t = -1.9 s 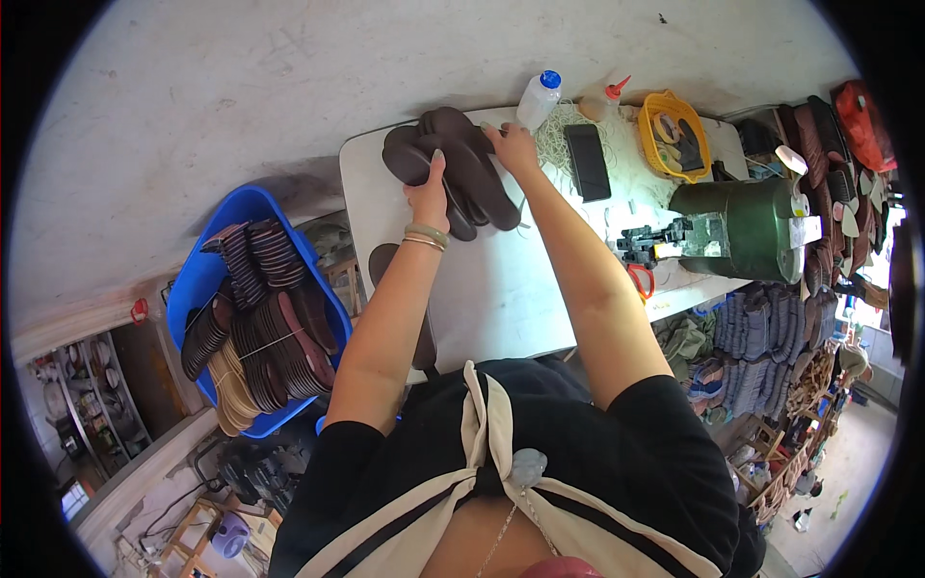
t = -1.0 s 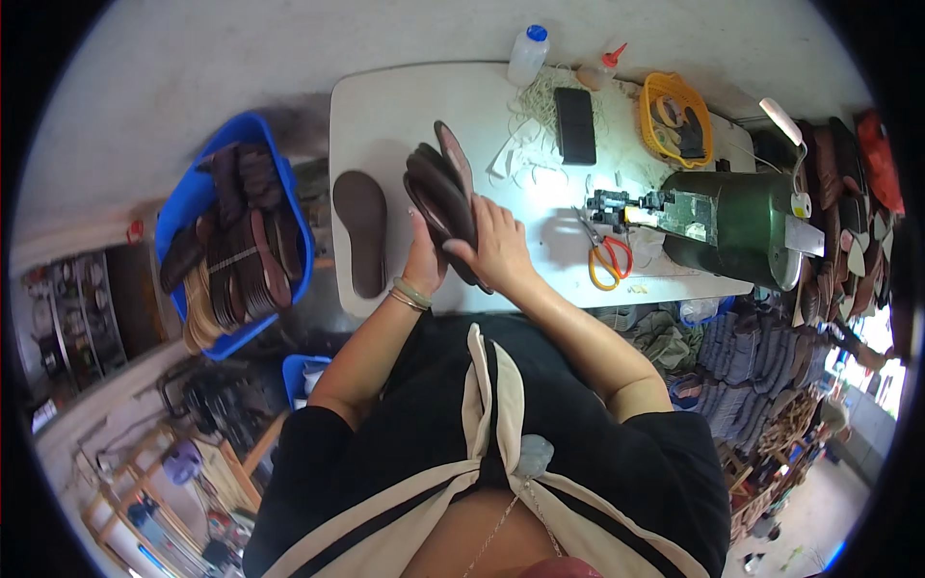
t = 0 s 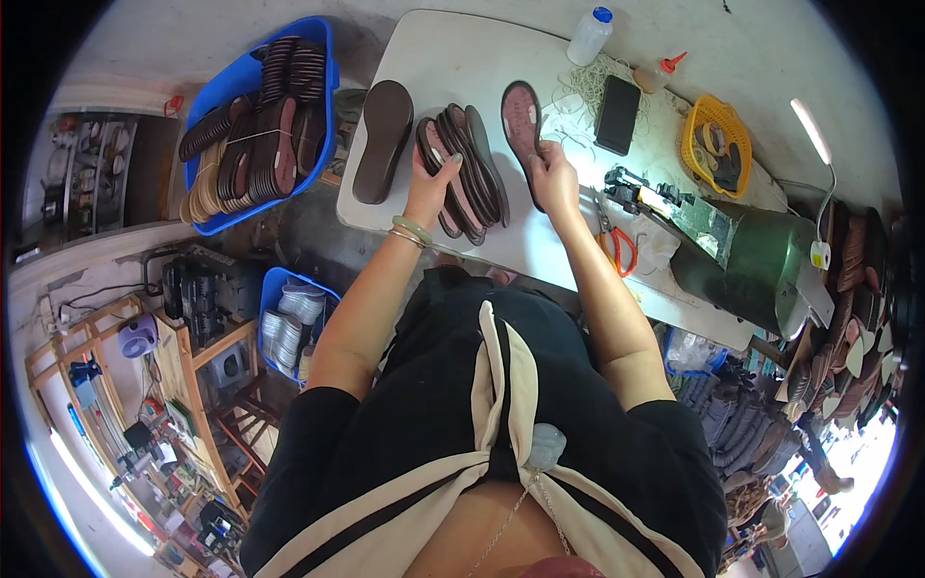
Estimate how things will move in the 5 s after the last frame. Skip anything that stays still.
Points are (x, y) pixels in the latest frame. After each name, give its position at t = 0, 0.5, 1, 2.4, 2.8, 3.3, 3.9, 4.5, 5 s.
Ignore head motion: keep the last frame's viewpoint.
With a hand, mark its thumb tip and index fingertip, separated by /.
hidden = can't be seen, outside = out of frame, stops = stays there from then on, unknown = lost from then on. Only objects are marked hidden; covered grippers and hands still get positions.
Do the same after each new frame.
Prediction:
stack of dark brown insoles: (462, 171) (471, 165) (474, 164) (490, 187) (422, 148) (375, 132) (374, 155) (456, 180) (452, 191)
left hand: (459, 158)/(435, 136) (476, 166)/(424, 133) (481, 165)/(432, 139) (474, 167)/(465, 151) (412, 137)/(429, 133) (380, 116)/(372, 114) (336, 128)/(377, 141) (439, 172)/(420, 153) (444, 218)/(438, 174)
right hand: (531, 157)/(539, 148) (490, 181)/(501, 153) (517, 165)/(520, 145) (489, 199)/(499, 192) (441, 161)/(441, 149) (436, 119)/(436, 125) (407, 131)/(430, 130) (465, 186)/(510, 155) (475, 219)/(509, 156)

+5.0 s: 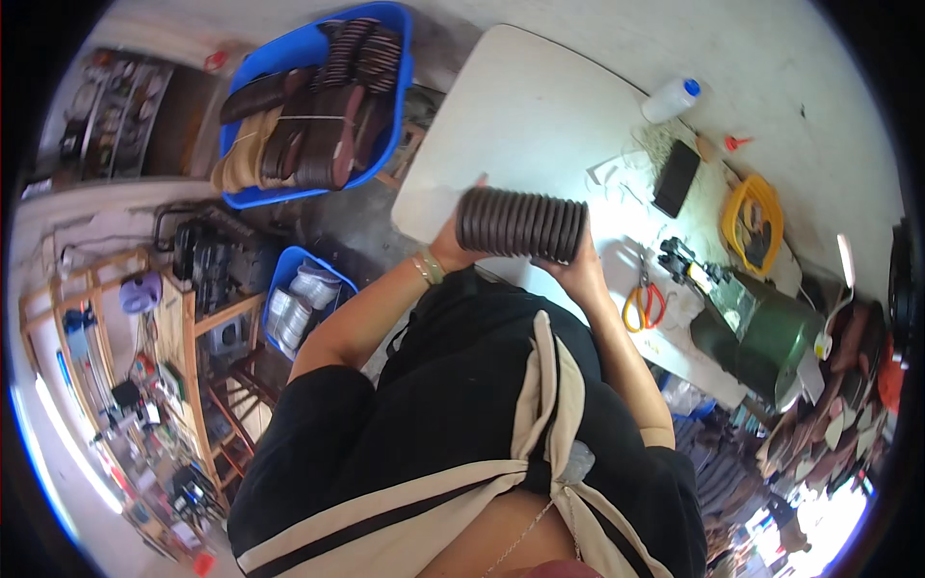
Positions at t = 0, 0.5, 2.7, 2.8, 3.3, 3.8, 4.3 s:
stack of dark brown insoles: (522, 225) (484, 246) (533, 276) (531, 274) (543, 275) (492, 250) (548, 198)
thin white elastic band: hidden hidden (548, 212) (547, 215) (587, 239) (513, 247) (547, 203)
left hand: (508, 250)/(512, 206) (480, 245)/(489, 200) (530, 236)/(523, 244) (527, 236)/(520, 245) (546, 234)/(540, 242) (479, 223)/(479, 218) (521, 216)/(498, 193)
right hand: (537, 257)/(581, 204) (549, 307)/(532, 296) (569, 238)/(551, 165) (574, 217)/(570, 173) (598, 271)/(593, 189) (551, 281)/(561, 232) (571, 218)/(586, 205)

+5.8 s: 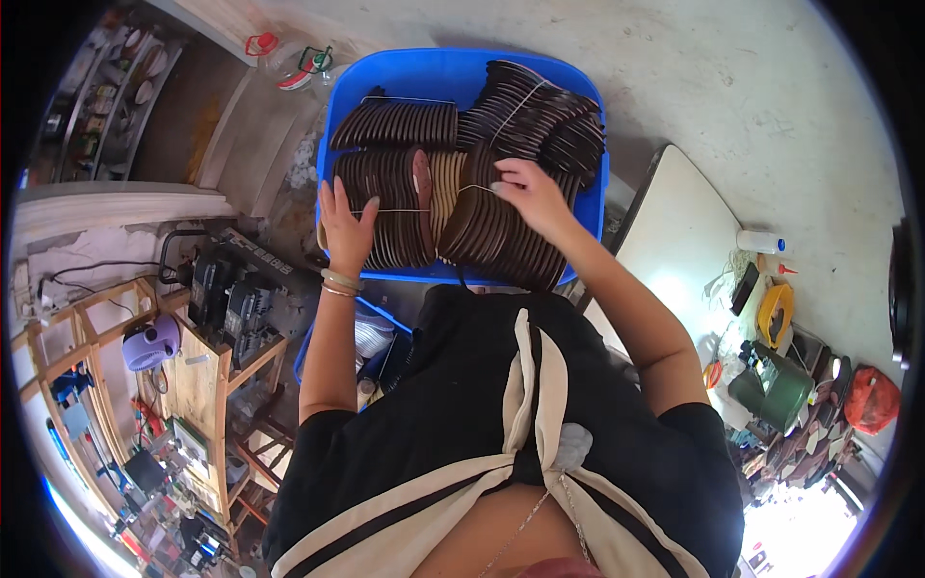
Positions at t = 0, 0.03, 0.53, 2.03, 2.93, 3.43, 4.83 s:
bundle of navy-edged insoles: (517, 113) (517, 113) (524, 113) (508, 117) (503, 123) (511, 125) (534, 122)
thin white elastic band: (484, 189) (486, 190) (513, 218) stops
left hand: (372, 200)/(338, 177) (372, 195)/(339, 173) (489, 118)/(480, 116) (477, 137)/(479, 141) (478, 157)/(465, 159) (470, 121)/(470, 129) (505, 120)/(480, 122)
right hand: (493, 191)/(497, 169) (508, 185)/(510, 168) (591, 150)/(593, 139) (558, 108)/(544, 81) (550, 75)/(549, 75) (509, 96)/(515, 79) (602, 100)/(597, 103)

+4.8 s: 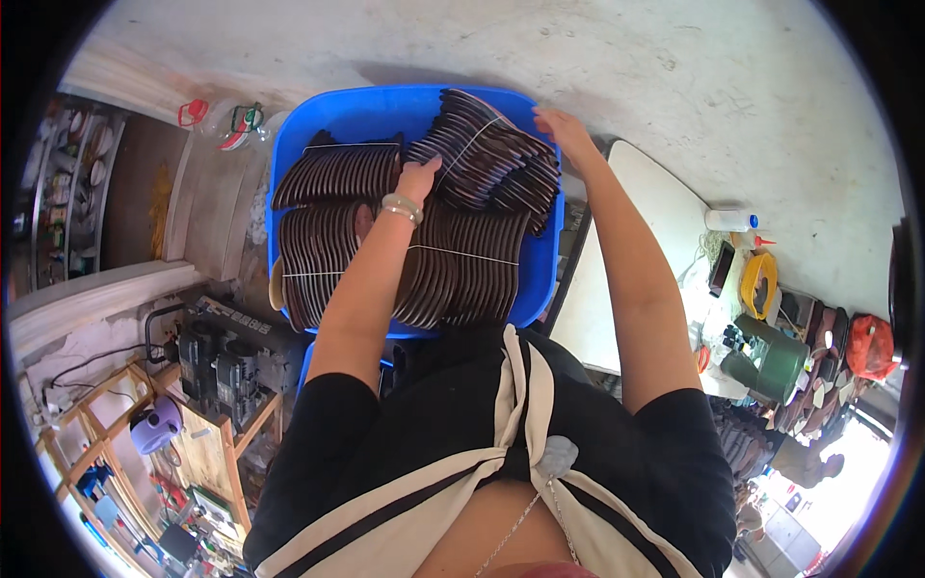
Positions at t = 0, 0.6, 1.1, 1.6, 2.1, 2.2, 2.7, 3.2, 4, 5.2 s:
bundle of navy-edged insoles: (470, 149) (482, 170) (482, 170) (482, 170) (482, 170) (482, 170) (482, 170) (489, 177) (479, 175) hidden
small bunch of pink insoles: hidden hidden hidden hidden (490, 122) (489, 121) (526, 105) (642, 261) (637, 272) (636, 264)
left hand: (438, 154)/(416, 158) (321, 319)/(325, 310) (302, 288)/(310, 279) (310, 295)/(315, 286) (332, 307)/(301, 300) (337, 307)/(306, 300) (438, 207)/(429, 179) (491, 119)/(470, 132) (502, 128)/(479, 126) (617, 317)/(631, 300)
right hand: (539, 112)/(534, 114) (556, 173)/(554, 176) (570, 218)/(564, 208) (558, 147)/(567, 139) (495, 139)/(505, 115) (500, 130)/(505, 110) (537, 108)/(553, 80) (652, 294)/(648, 282) (595, 289)/(621, 266) (663, 314)/(658, 297)

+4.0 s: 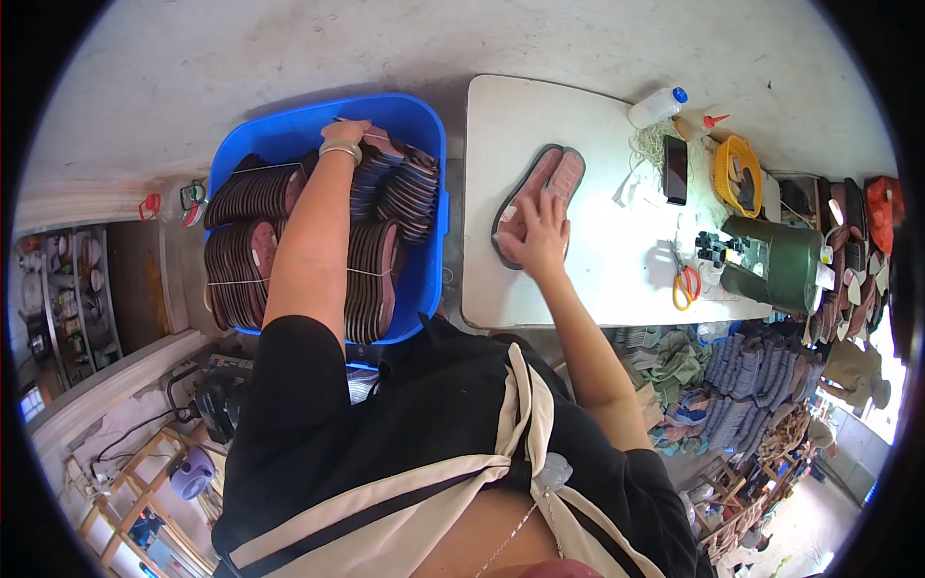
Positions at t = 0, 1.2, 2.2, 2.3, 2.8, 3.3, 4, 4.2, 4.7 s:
bundle of navy-edged insoles: (370, 171) hidden (354, 172) (351, 172) (362, 176) (356, 162) (484, 110) (560, 80) (559, 124)
small bunch of pink insoles: (538, 202) (532, 233) stops
few black-edged pink insoles: hidden (531, 248) (578, 209) (578, 209) (578, 209) (578, 209) (578, 209) (580, 217) (584, 235)
left hand: (368, 120)/(351, 127) (498, 262)/(511, 237) (335, 179)/(327, 191) (342, 178)/(330, 194) (355, 171)/(323, 193) (351, 172)/(312, 167) (462, 90)/(437, 45) (621, 139)/(626, 85) (483, 279)/(484, 254)
right hand: (505, 237)/(525, 202) (591, 239)/(583, 221) (508, 158)/(512, 139) (410, 144)/(411, 122) (340, 164)/(362, 145) (344, 147)/(354, 122) (515, 131)/(522, 109) (601, 136)/(586, 114) (574, 215)/(586, 188)

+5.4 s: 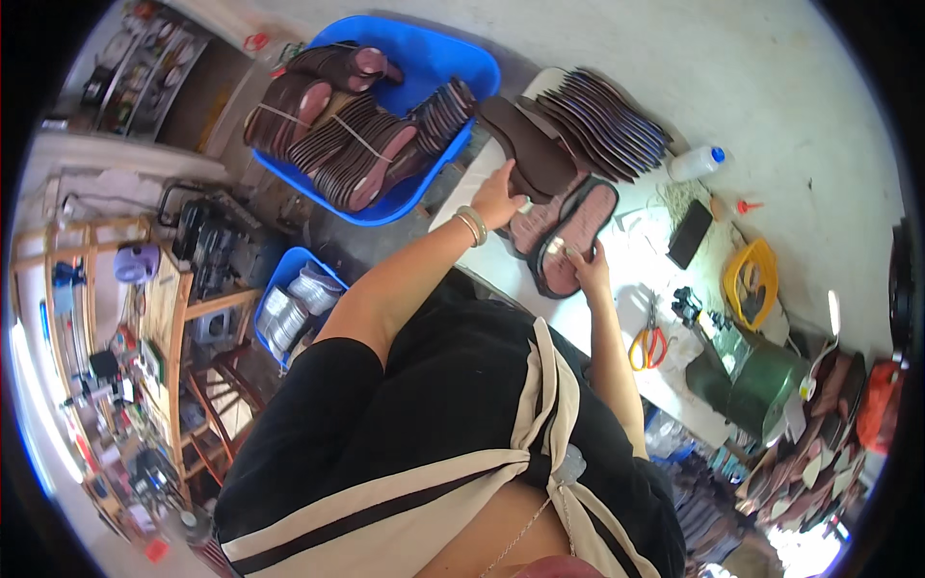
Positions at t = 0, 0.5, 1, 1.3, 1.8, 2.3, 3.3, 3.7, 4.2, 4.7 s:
few black-edged pink insoles: (575, 238) (564, 261) (564, 261) (564, 261) (564, 261) (564, 261) (564, 261) hidden hidden hidden
pink insole with black trim: (529, 147) (538, 137) (647, 160) (621, 191) (598, 243) (570, 215) (590, 210) (616, 255) (640, 271) (601, 255)
left hand: (524, 201)/(510, 162) (533, 192)/(523, 157) (456, 173)/(456, 154) (328, 164)/(316, 134) (343, 167)/(314, 179) (339, 165)/(319, 132) (440, 169)/(432, 139) (627, 261)/(634, 253) (653, 295)/(662, 273) (612, 280)/(622, 257)
right hand: (568, 253)/(593, 240) (550, 180)/(556, 150) (660, 200)/(662, 196) (647, 254)/(639, 250) (625, 295)/(621, 290) (606, 268)/(602, 262) (612, 280)/(606, 268) (631, 318)/(628, 306) (669, 333)/(651, 331) (625, 327)/(622, 321)

